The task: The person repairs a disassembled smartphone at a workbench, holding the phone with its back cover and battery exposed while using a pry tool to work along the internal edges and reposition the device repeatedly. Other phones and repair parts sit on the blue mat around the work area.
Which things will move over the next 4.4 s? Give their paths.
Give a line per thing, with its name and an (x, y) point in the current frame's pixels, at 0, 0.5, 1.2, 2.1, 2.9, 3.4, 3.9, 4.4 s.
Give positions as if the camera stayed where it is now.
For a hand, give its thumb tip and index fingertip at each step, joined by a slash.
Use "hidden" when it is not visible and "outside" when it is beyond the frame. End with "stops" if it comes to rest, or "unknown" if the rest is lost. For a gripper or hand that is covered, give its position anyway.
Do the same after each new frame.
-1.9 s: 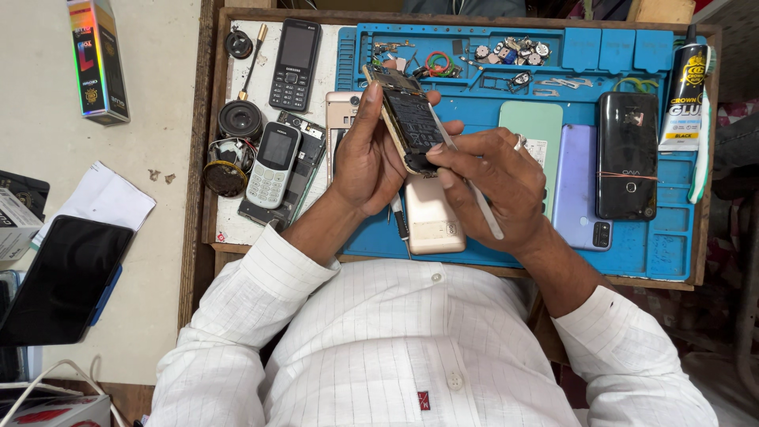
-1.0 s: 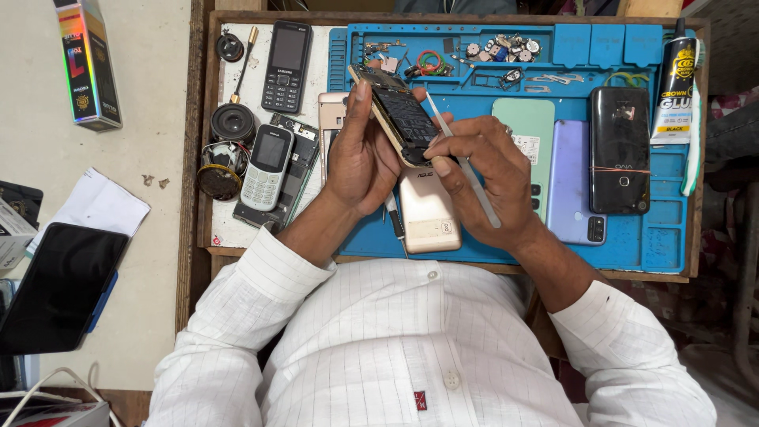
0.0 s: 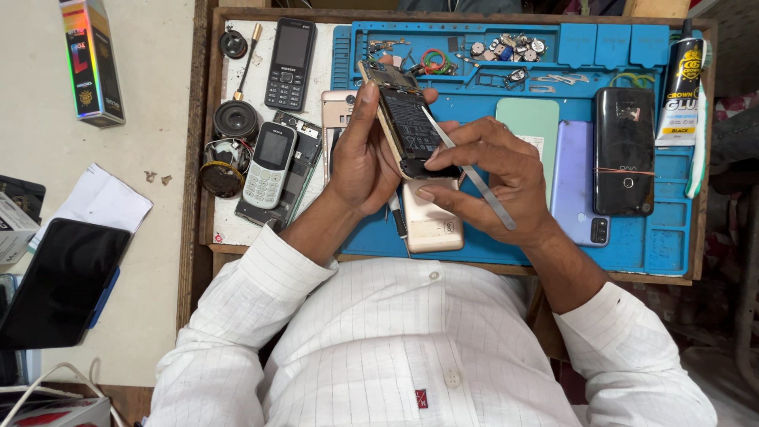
opened smartphone with exposed battery: (410, 121) (407, 122) (419, 130) (413, 117) (428, 135) (438, 150) (441, 153) (444, 157)
thin metal pry tool (tweezers): (467, 167) (472, 170) (483, 173) (496, 160) (527, 159) (525, 182) (520, 182) (542, 160)
left hand: (363, 88)/(402, 66) (368, 95)/(388, 54) (384, 98)/(400, 43) (372, 84)/(461, 94) (390, 110)/(455, 103) (405, 150)/(453, 118) (412, 155)/(458, 127) (413, 153)/(462, 125)
right hand: (424, 199)/(431, 167) (431, 192)/(441, 176) (423, 207)/(455, 175) (471, 150)/(473, 129) (507, 148)/(503, 118) (491, 166)/(492, 149) (485, 166)/(481, 150) (508, 142)/(502, 126)

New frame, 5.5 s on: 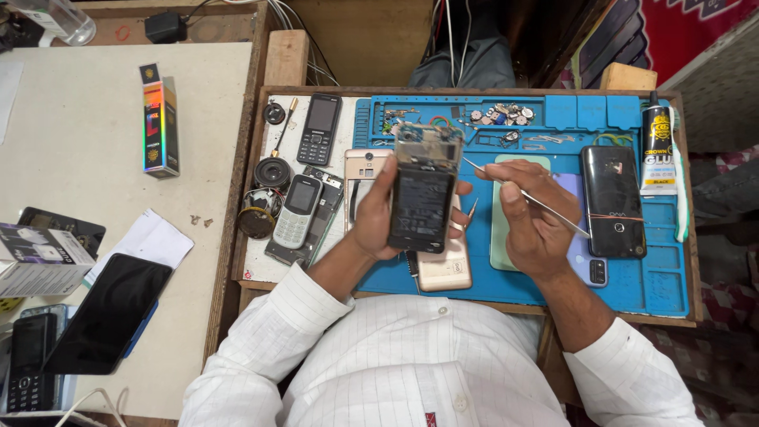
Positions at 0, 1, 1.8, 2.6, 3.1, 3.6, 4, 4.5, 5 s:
opened smartphone with exposed battery: (423, 187) (417, 181) (393, 163) (416, 195) (430, 212) (424, 209) (405, 194) (387, 180) (383, 175)
thin metal pry tool (tweezers): (528, 198) (507, 198) (476, 234) (500, 236) (469, 224) (468, 231) (463, 243) (467, 252) (461, 242)
left hand: (386, 157)/(454, 165) (382, 147)/(448, 155) (352, 138)/(421, 138) (392, 221)/(397, 123) (426, 225)/(431, 149) (412, 213)/(425, 148) (378, 175)/(397, 129) (339, 146)/(364, 113) (327, 134)/(369, 110)
right hand: (504, 187)/(493, 171) (484, 189)/(471, 179) (450, 227)/(440, 228) (461, 230)/(448, 213) (454, 223)/(440, 197) (451, 229)/(435, 208) (443, 238)/(427, 230) (443, 244)/(427, 243) (439, 236)/(425, 229)

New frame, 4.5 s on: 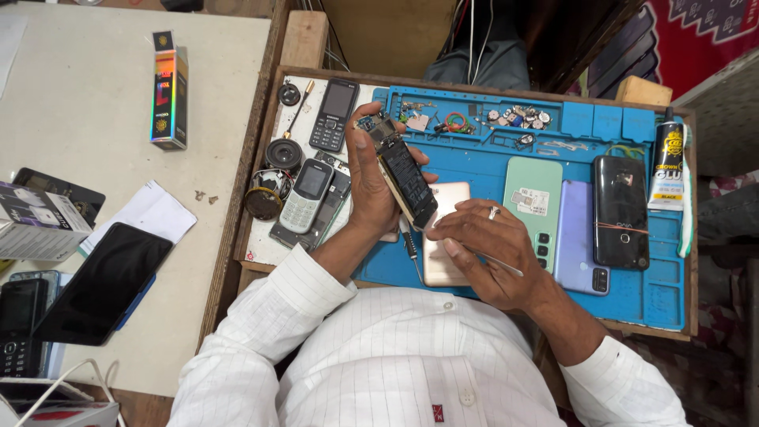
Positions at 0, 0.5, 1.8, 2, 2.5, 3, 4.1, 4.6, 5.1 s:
opened smartphone with exposed battery: (398, 173) (393, 168) (417, 172) (424, 171) (427, 172) (418, 165) (416, 160) (418, 166) (432, 177)
thin metal pry tool (tweezers): (474, 251) (468, 241) (464, 230) (466, 232) (466, 233) (473, 237) (487, 237) (492, 210) (489, 206)
left hand: (355, 134)/(381, 104) (341, 121)/(385, 101) (370, 127)/(432, 109) (380, 135)/(457, 155) (382, 138)/(460, 165) (373, 136)/(446, 144) (368, 127)/(449, 122) (371, 132)/(445, 130) (393, 142)/(464, 147)
right hand: (451, 241)/(434, 239) (447, 233)/(432, 225) (438, 242)/(436, 239) (442, 243)/(436, 239) (441, 249)/(437, 240) (442, 247)/(448, 242) (446, 234)/(462, 232) (445, 232)/(467, 193) (437, 250)/(465, 187)

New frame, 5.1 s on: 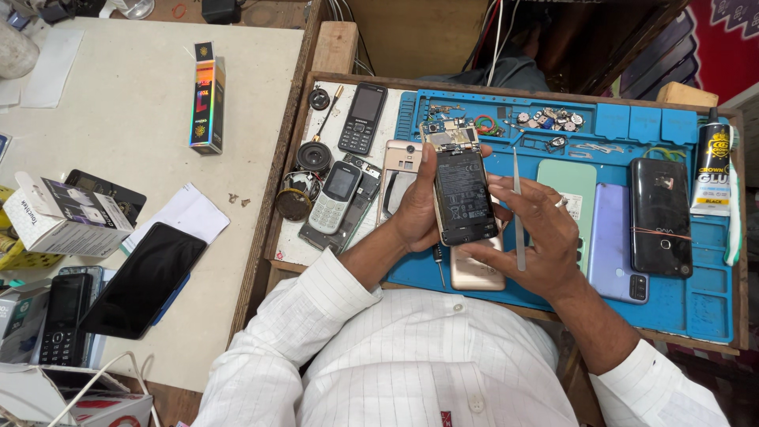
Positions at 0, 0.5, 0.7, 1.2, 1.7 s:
opened smartphone with exposed battery: (459, 181) (449, 174) (443, 168) (455, 180) (462, 184)
left hand: (420, 147)/(491, 151) (407, 138)/(478, 145) (392, 133)/(465, 141) (415, 144)/(477, 147) (428, 156)/(488, 158)
right hand: (464, 254)/(493, 191) (465, 242)/(493, 182) (469, 235)/(495, 187) (465, 244)/(493, 191) (461, 254)/(492, 182)

